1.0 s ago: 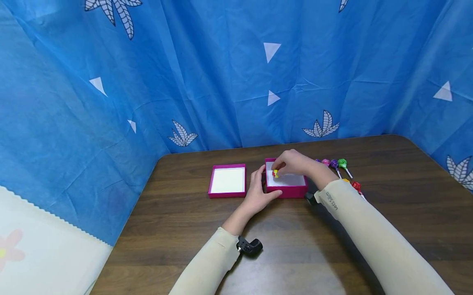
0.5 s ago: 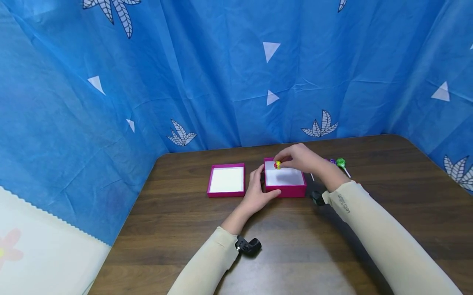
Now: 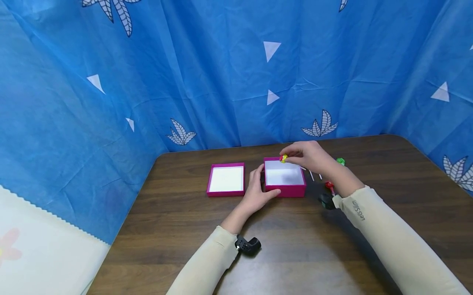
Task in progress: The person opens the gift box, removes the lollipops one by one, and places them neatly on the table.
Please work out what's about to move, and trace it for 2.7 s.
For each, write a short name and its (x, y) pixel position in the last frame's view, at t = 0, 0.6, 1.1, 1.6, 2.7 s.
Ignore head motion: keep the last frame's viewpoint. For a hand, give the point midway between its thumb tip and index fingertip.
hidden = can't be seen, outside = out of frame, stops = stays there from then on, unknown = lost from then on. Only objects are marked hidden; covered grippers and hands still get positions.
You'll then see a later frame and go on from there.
yellow lollipop: (285, 159) (302, 158) (313, 168) (317, 177) (318, 184)
right hand: (285, 158) (302, 156) (314, 167) (316, 174) (317, 182)

